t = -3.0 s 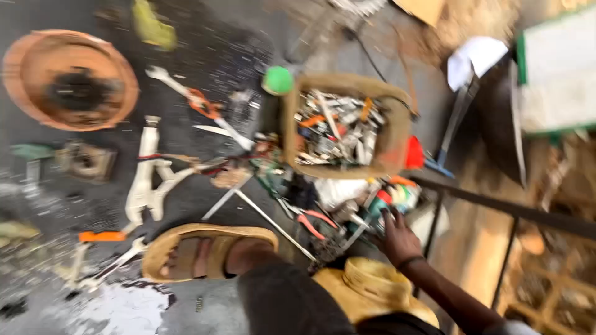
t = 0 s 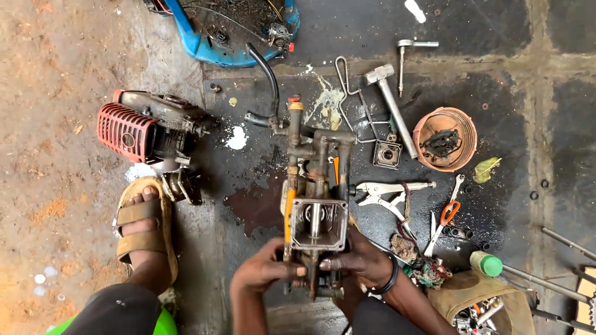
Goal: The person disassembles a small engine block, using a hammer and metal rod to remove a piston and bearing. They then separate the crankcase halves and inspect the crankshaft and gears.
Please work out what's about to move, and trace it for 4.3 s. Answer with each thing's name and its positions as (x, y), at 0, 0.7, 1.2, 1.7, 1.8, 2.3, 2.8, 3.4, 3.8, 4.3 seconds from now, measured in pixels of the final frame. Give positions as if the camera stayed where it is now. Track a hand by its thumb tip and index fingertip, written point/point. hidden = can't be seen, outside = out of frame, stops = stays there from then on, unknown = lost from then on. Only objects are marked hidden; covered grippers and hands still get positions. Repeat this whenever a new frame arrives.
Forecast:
small engine pump block with yellow hose: (317, 200) (303, 186) (314, 166) (315, 168) (317, 170) (321, 168) (287, 226) (307, 190) (318, 175) (306, 175)
T-shaped metal rod wrench: (397, 275) (397, 275) (397, 275) (397, 275) (397, 275) (397, 275) (397, 275) (397, 275) (527, 260) (343, 237)
left hand: (296, 269)/(307, 244) (318, 228)/(294, 210) (312, 218)/(283, 207) (311, 221)/(281, 203) (312, 223)/(282, 203) (315, 222)/(287, 213) (326, 244)/(293, 216) (319, 244)/(296, 223) (318, 228)/(288, 218) (313, 220)/(287, 216)
right hand: (327, 264)/(316, 225) (332, 246)/(314, 205) (352, 194)/(333, 188) (351, 205)/(339, 200) (346, 195)/(335, 190) (341, 181)/(335, 179) (391, 307)/(403, 307) (389, 280)/(389, 281) (523, 310)/(508, 313) (436, 273)/(437, 279)

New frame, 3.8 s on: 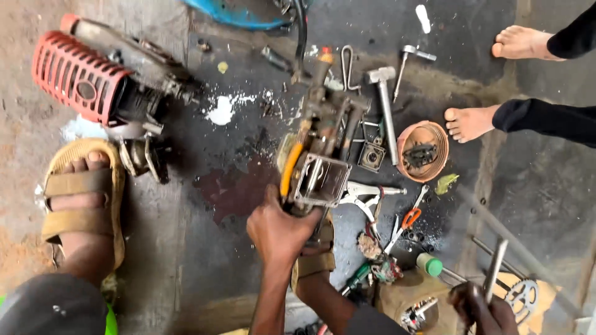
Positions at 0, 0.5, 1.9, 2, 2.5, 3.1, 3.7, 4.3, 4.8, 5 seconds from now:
small engine pump block with yellow hose: (321, 154) (307, 153) (322, 155) (323, 156) (323, 154) (328, 153) (327, 152) (318, 150) stops
T-shaped metal rod wrench: (501, 249) (381, 213) (375, 192) (378, 192) (380, 189) (384, 185) (388, 180) (389, 179) (377, 176) (377, 174)
left hand: (317, 210)/(281, 197) (310, 201)/(278, 195) (318, 204)/(282, 190) (319, 204)/(283, 191) (318, 205)/(283, 187) (320, 205)/(284, 184) (321, 205)/(285, 188) (311, 204)/(277, 186) (313, 205)/(273, 184) (313, 203)/(279, 188)
right hand: (471, 293)/(457, 296) (429, 259)/(426, 265) (409, 245)/(408, 248) (411, 245)/(410, 249) (413, 242)/(411, 248) (416, 241)/(416, 251) (417, 239)/(417, 252) (422, 240)/(417, 249) (410, 236)/(412, 251) (410, 237)/(409, 249)

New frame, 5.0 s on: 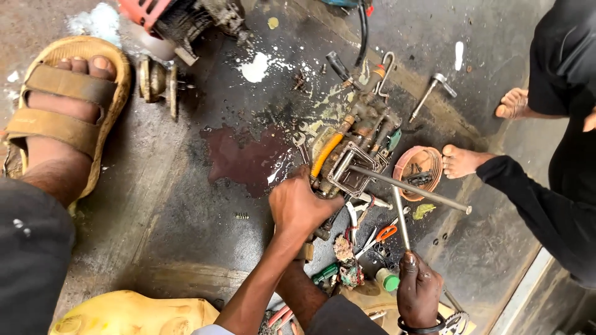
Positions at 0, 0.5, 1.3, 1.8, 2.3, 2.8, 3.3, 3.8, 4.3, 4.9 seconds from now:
small engine pump block with yellow hose: (357, 151) (350, 142) (354, 147) (353, 146) (355, 144) (342, 150) (347, 147) (328, 146) (330, 140) (343, 144)
T-shaped metal rod wrench: (399, 192) (365, 198) (397, 188) (399, 190) (401, 184) (394, 183) (390, 185) (365, 202) (373, 187) (367, 183)
left hand: (339, 198)/(308, 175) (334, 200)/(302, 182) (334, 196)/(303, 175) (336, 197)/(302, 164) (335, 194)/(304, 173) (325, 196)/(296, 177) (329, 197)/(298, 167) (322, 195)/(292, 170) (322, 190)/(295, 174) (330, 192)/(300, 177)
right hand: (410, 255)/(402, 267) (392, 255)/(389, 264) (406, 253)/(396, 275) (403, 257)/(392, 276) (406, 252)/(397, 278) (399, 252)/(390, 275) (398, 250)/(390, 275) (387, 254)/(380, 273) (385, 251)/(380, 273) (384, 247)/(380, 270)

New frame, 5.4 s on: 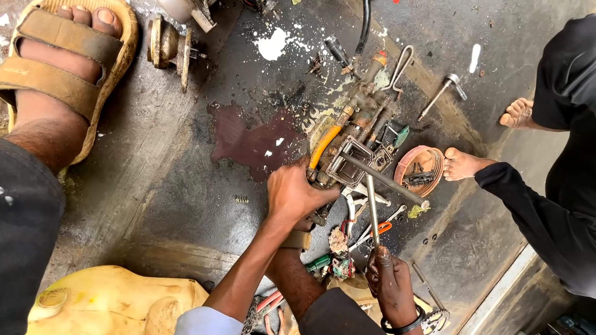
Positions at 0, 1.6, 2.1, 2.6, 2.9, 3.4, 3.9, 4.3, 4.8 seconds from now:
small engine pump block with yellow hose: (352, 144) hidden (372, 153) (400, 179) (393, 180) (390, 183) (363, 162) (363, 164) (365, 166)
T-shaped metal rod wrench: (374, 182) hidden hidden hidden hidden hidden (404, 180) stops
right hand: (383, 249)/(375, 272) (463, 193)/(450, 187) (360, 189)/(348, 177) (368, 214)/(363, 188) (365, 211)/(360, 190) (368, 203)/(359, 188) (392, 202)/(377, 188) (384, 202)/(376, 190) (373, 200)/(373, 189)

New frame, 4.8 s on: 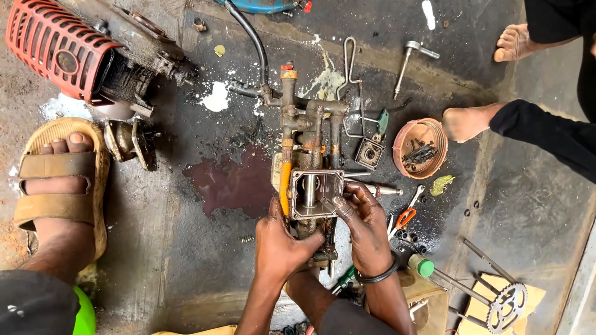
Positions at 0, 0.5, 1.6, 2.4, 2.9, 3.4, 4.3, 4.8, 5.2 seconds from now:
right hand: (336, 203)/(336, 189) (338, 202)/(339, 189) (340, 198)/(343, 183) (349, 173)/(332, 168) (336, 192)/(324, 186) (336, 196)/(328, 184) (344, 204)/(339, 198) (343, 210)/(342, 201) (351, 207)/(348, 202)

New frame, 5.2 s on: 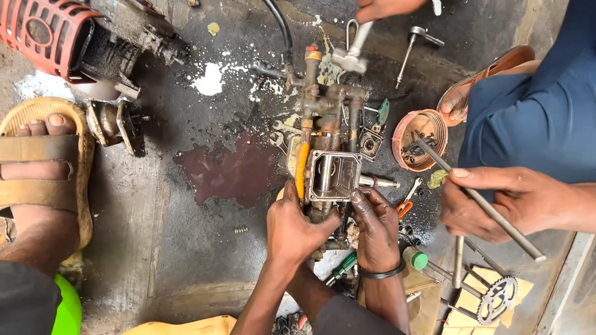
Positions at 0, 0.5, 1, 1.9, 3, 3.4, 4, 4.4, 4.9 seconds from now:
small engine pump block with yellow hose: (331, 156) (330, 156) (334, 150) (321, 157) (331, 153) (341, 151) (343, 143) (347, 146) (347, 147)
left hand: (334, 211)/(301, 186) (334, 210)/(303, 185) (341, 207)/(300, 182) (329, 206)/(313, 182) (331, 209)/(299, 183) (337, 213)/(300, 185) (339, 213)/(299, 179) (343, 212)/(303, 175) (342, 210)/(304, 176)
right hand: (356, 196)/(353, 191) (356, 196)/(355, 192) (363, 192)/(361, 187) (349, 198)/(354, 188) (357, 195)/(362, 177) (361, 194)/(366, 183) (371, 185)/(372, 174) stops

